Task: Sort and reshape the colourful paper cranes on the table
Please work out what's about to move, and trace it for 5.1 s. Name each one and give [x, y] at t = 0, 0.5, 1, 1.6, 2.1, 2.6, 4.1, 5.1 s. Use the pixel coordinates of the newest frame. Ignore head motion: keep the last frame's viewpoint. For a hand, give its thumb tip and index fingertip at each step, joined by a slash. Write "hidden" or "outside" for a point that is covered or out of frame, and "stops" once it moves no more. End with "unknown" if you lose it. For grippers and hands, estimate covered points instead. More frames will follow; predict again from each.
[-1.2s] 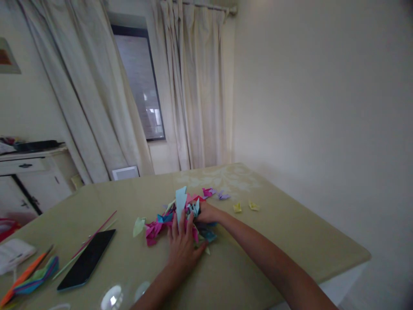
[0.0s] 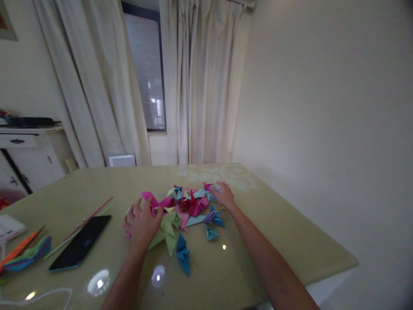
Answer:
pile of colourful origami: [184, 211] [182, 219] [184, 213] [184, 210] [185, 210] [186, 209] [188, 202] [184, 207]
magenta paper pinwheel: [150, 204] hidden hidden [164, 206] [169, 206] [179, 204] [186, 215] [158, 198]
light green paper pinwheel: [166, 231] [152, 255] [152, 255] [164, 245] [177, 233] [177, 224] [191, 231] [177, 206]
right hand: [209, 189]/[214, 183] [176, 200]/[177, 197] [182, 266]/[179, 221] [173, 238]/[172, 202] [182, 222]/[178, 201] [185, 206]/[182, 191] [191, 215]/[193, 206] [210, 190]/[207, 185]

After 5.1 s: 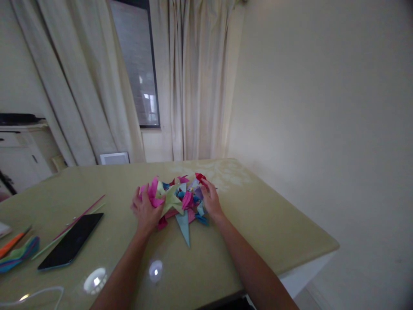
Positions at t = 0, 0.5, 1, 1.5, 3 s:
black smartphone: [72, 240] [72, 240] [72, 240] [72, 240] [89, 222]
magenta paper pinwheel: [152, 194] [148, 196] [143, 203] stops
left hand: [163, 195]/[149, 184] [168, 199]/[162, 187] [198, 238]/[204, 214] [181, 208]/[182, 207] [102, 219]/[82, 224]
right hand: [204, 184]/[202, 180] [214, 183]/[212, 181] [198, 194]/[198, 187] [214, 188]/[215, 194] [215, 189]/[220, 199]

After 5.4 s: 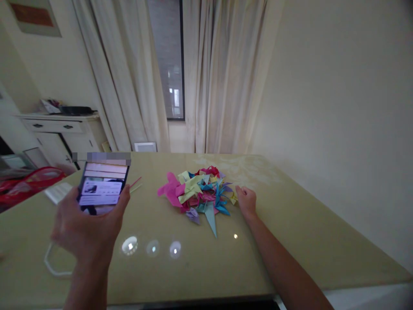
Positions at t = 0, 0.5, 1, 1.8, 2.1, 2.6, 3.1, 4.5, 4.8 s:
black smartphone: [103, 185] [130, 194] [129, 199] [126, 201] [128, 200] [125, 206] stops
pile of colourful origami: [201, 192] [201, 192] [201, 192] [200, 193] [201, 191] [199, 195] [198, 184] stops
magenta paper pinwheel: [172, 190] [172, 190] [172, 190] [172, 190] [172, 190] [172, 191] [172, 191] [232, 160] [246, 150]
light green paper pinwheel: [190, 187] [190, 187] [190, 187] [190, 187] [190, 187] [190, 188] [192, 180] hidden [236, 178]
left hand: [126, 186]/[82, 183] [142, 196]/[121, 199] [141, 199]/[121, 201] [140, 204]/[123, 202] [143, 196]/[129, 193] unknown
right hand: [237, 186]/[244, 197] [236, 186]/[243, 197] [235, 185]/[242, 196] [221, 187]/[220, 193] [220, 187]/[219, 186] [189, 187]/[191, 179] [191, 172]/[195, 173] [235, 156]/[229, 159] [245, 148]/[245, 152]

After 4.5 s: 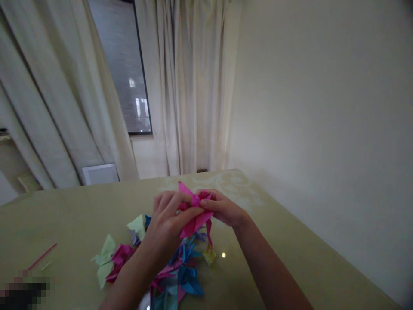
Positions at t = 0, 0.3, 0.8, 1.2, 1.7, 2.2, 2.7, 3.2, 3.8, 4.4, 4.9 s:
magenta paper pinwheel: [195, 209] [218, 179] [218, 199] [219, 203] stops
yellow paper crane: [209, 255] [198, 248] [183, 237] [171, 228] [176, 214] [207, 217] [234, 236] [233, 235] [233, 229] [234, 244] [234, 247]
yellow paper crane: hidden [177, 222] [177, 222] hidden hidden hidden [178, 220] [195, 232] [222, 250] [221, 261] [221, 261]
blue paper crane: [189, 281] [189, 281] [189, 281] [189, 281] [189, 281] [189, 281] [189, 281] [189, 281] [186, 279] [183, 276] [186, 265]
left hand: [195, 213]/[205, 205] [220, 248]/[224, 215] [194, 243]/[199, 242] [166, 232]/[173, 235] [175, 207]/[179, 209] unknown
right hand: [200, 202]/[195, 202] [217, 176]/[218, 179] [217, 191]/[219, 192] [207, 187]/[207, 184] [174, 212]/[175, 207] [208, 219]/[212, 217] [238, 234]/[238, 234] [239, 231]/[236, 233] [242, 229]/[240, 231] [243, 247]/[243, 247] [237, 260]/[236, 249]

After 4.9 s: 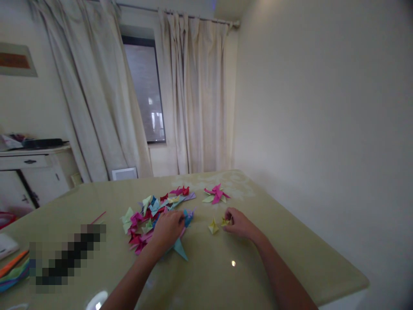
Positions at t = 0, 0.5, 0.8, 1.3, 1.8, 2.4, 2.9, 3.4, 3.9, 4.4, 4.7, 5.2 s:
yellow paper crane: [226, 222] [216, 226] [216, 231] [215, 231] [219, 235] stops
yellow paper crane: [214, 227] [212, 229] [210, 236] stops
yellow paper crane: hidden hidden hidden hidden hidden hidden hidden hidden [178, 202] [178, 202] [178, 202] [193, 217]
blue paper crane: [187, 218] [210, 207] [224, 213] stops
blue paper crane: hidden hidden hidden hidden [169, 218] [172, 213] [200, 214] [200, 214] [203, 214] [209, 213] [229, 210] [229, 210]
lavender paper crane: hidden hidden hidden [191, 211] [217, 210] [234, 207] [232, 214] [233, 213] [235, 213] stops
light blue paper crane: hidden hidden hidden hidden hidden hidden hidden [173, 210] [227, 205] [252, 205] [248, 209] [247, 210]
left hand: [182, 220]/[183, 223] [202, 211]/[204, 212] [204, 212]/[207, 209] [187, 218]/[189, 215] [208, 214]/[213, 214] [167, 215]/[169, 215] [194, 210]/[198, 207] [171, 204]/[172, 207] [218, 211]/[223, 212] [200, 214]/[202, 208] [203, 216]/[208, 204] [182, 205]/[184, 207]
right hand: [225, 227]/[225, 220] [213, 238]/[209, 225] [214, 242]/[208, 234] [212, 241]/[210, 225] [217, 210]/[214, 209] [236, 209]/[235, 209] [235, 216]/[234, 214] [234, 217]/[235, 214] [221, 208]/[220, 197] [246, 203]/[247, 197] [247, 210]/[250, 200] [247, 211]/[245, 205]

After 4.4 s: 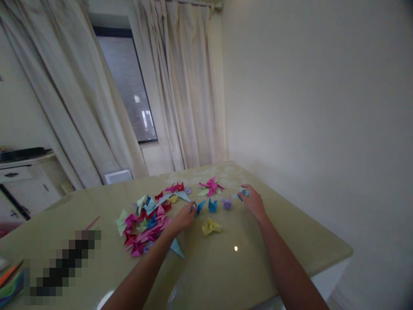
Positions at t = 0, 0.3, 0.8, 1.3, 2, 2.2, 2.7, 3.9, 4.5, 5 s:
yellow paper crane: [216, 226] [216, 226] [216, 226] [226, 226] [234, 226] stops
yellow paper crane: [207, 228] [207, 228] [207, 228] [217, 228] [226, 229] [226, 229] [226, 229] [226, 229] [226, 229] [223, 230]
yellow paper crane: [173, 199] [173, 199] [188, 212] [208, 229] [217, 229] stops
blue paper crane: [199, 207] [214, 203] stops
pink paper crane: hidden hidden hidden hidden [160, 211] [170, 207] [212, 204] stops
pale blue pointed folded paper: [182, 195] [182, 195] [182, 195] [182, 195] [182, 195] [182, 195] [182, 195] [183, 198] [181, 198] [224, 277]
left hand: [195, 208]/[197, 203] [199, 210]/[203, 198] [176, 202]/[179, 203] [206, 236]/[211, 227] [158, 207]/[161, 202] [171, 202]/[171, 203] [209, 201]/[208, 199] [182, 203]/[183, 204] [180, 200]/[182, 197] [217, 287]/[220, 281]
right hand: [240, 193]/[240, 186] [242, 199]/[244, 190] [241, 201]/[240, 194] [234, 200]/[236, 191] [232, 195]/[234, 185] [232, 196]/[237, 186] [233, 191]/[237, 189] [234, 188]/[238, 187] [227, 191]/[225, 189] [215, 239]/[211, 220]

